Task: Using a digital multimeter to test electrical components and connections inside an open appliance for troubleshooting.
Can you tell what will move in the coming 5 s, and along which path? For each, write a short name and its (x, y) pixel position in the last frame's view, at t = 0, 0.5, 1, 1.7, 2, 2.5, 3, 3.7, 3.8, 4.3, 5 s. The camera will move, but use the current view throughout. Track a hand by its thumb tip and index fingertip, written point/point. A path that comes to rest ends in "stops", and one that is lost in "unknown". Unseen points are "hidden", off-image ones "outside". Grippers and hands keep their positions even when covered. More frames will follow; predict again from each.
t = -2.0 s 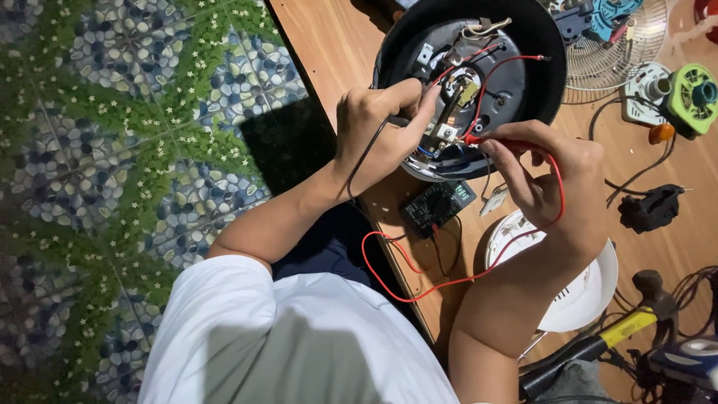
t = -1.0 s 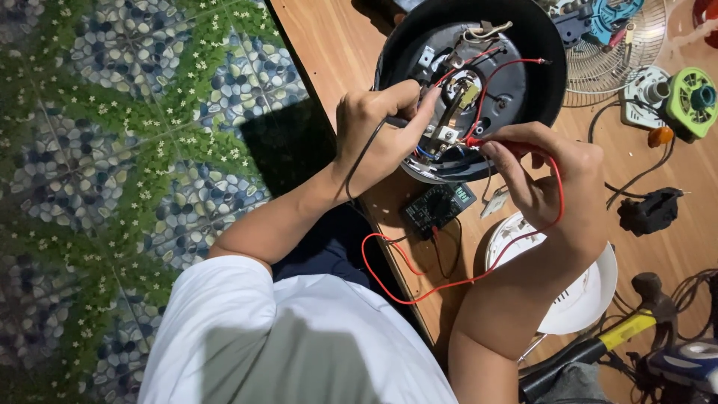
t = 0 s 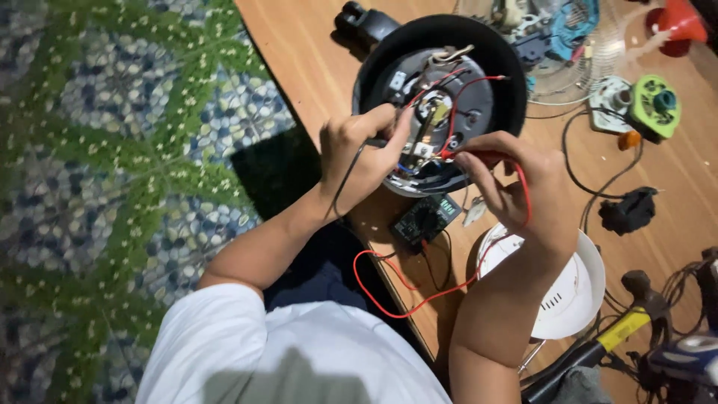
red multimeter test probe with lead: (475, 155) (469, 147) (474, 137) (479, 140) (486, 141) (481, 144) (486, 142) (482, 147) (484, 141) stops
black multimeter test probe with lead: (379, 143) (371, 139) (381, 124) (385, 126) (390, 124) (384, 130) stops
left hand: (399, 113)/(381, 143) (400, 104)/(382, 136) (402, 99)/(383, 128) (410, 101)/(391, 132) (415, 99)/(394, 129) (411, 97)/(392, 140) stops
right hand: (455, 161)/(461, 149) (456, 151)/(463, 141) (456, 146)/(465, 135) (461, 149)/(469, 139) (467, 146)/(474, 138) (468, 147)/(468, 132) (470, 149)/(472, 134) stops

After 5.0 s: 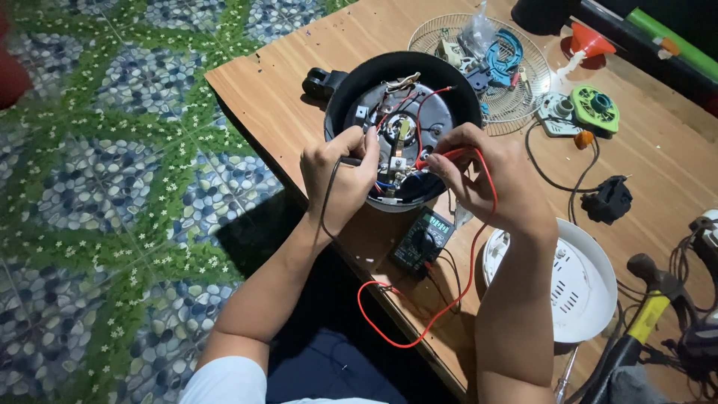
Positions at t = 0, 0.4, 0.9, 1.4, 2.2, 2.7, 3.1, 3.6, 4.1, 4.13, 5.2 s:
red multimeter test probe with lead: (444, 155) (446, 154) (443, 156) (450, 161) (451, 150) (461, 149) (444, 158) stops
right hand: (435, 165)/(436, 152) (434, 163)/(435, 149) (435, 166)/(435, 145) (453, 159)/(455, 149) (442, 153)/(446, 146) (467, 144)/(468, 148) (435, 163)/(438, 159) stops

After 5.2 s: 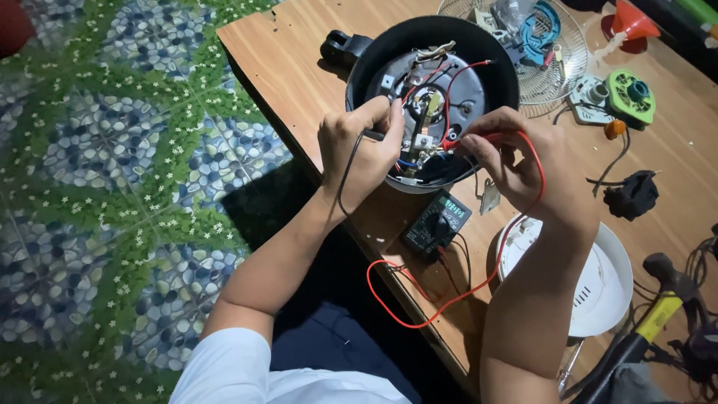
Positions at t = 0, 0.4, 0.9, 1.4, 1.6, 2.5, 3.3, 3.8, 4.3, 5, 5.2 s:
red multimeter test probe with lead: (472, 138) (474, 139) (473, 139) (473, 138) (473, 138) (473, 139) (485, 140) (497, 130) (471, 141) stops
right hand: (465, 144)/(468, 137) (467, 145)/(471, 137) (468, 143)/(472, 133) (466, 143)/(470, 135) (466, 144)/(469, 135) (465, 144)/(469, 136) (475, 144)/(480, 138) (495, 132)/(499, 132) (467, 140)/(465, 134) stops

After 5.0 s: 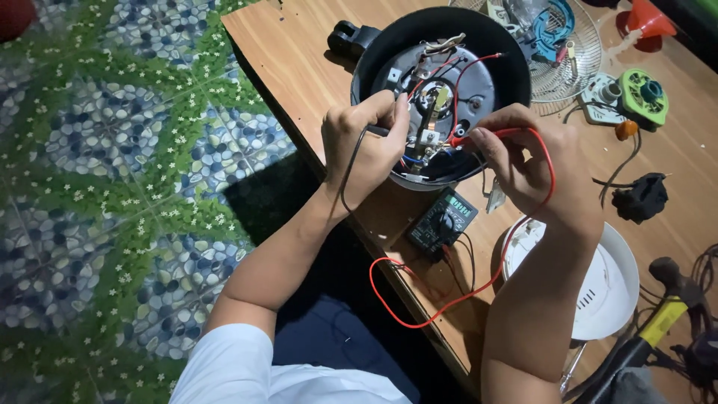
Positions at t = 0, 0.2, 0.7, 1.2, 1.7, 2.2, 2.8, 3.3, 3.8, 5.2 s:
red multimeter test probe with lead: (480, 135) (484, 134) (483, 136) (481, 132) (480, 135) (480, 133) (481, 133) (480, 137) (478, 136) (521, 112)
black multimeter test probe with lead: (379, 130) (383, 131) (382, 131) (381, 128) (381, 131) (381, 128) (382, 128) (382, 130) (380, 129) (395, 131)
left hand: (400, 100)/(388, 133) (404, 101)/(390, 133) (404, 99)/(388, 130) (403, 100)/(389, 132) (402, 101)/(386, 134) (404, 101)/(390, 132) (404, 99)/(388, 131) (404, 101)/(390, 133) (404, 101)/(388, 133) (416, 101)/(408, 124)
right hand: (475, 135)/(476, 130) (477, 136)/(478, 129) (476, 136)/(479, 130) (477, 139)/(478, 132) (476, 138)/(477, 131) (475, 138)/(477, 133) (475, 138)/(478, 132) (473, 140)/(477, 134) (475, 138)/(477, 133) (524, 102)/(530, 105)

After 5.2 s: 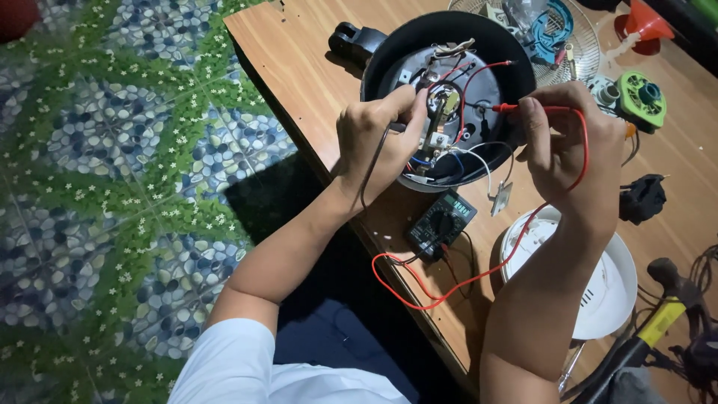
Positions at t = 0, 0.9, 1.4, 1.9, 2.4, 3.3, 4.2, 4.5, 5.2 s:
left hand: (421, 96)/(412, 119) (414, 95)/(407, 123) (409, 94)/(403, 124) (409, 94)/(401, 123) (411, 94)/(404, 123) (411, 90)/(402, 119) (412, 91)/(404, 116) (411, 90)/(403, 119) (410, 90)/(396, 122)

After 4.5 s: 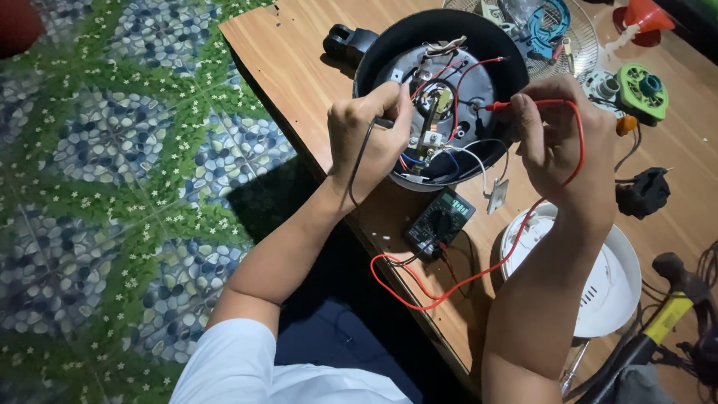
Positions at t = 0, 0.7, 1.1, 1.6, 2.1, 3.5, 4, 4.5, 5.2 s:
black multimeter test probe with lead: (386, 122) (384, 121) (386, 121) (364, 107) (368, 113) (376, 109) (372, 110) (377, 111) (380, 108)
left hand: (404, 91)/(398, 119) (404, 90)/(390, 122) (407, 90)/(393, 124) (392, 60)/(379, 104) (393, 67)/(388, 109) (402, 71)/(394, 112) (402, 67)/(395, 107) stops

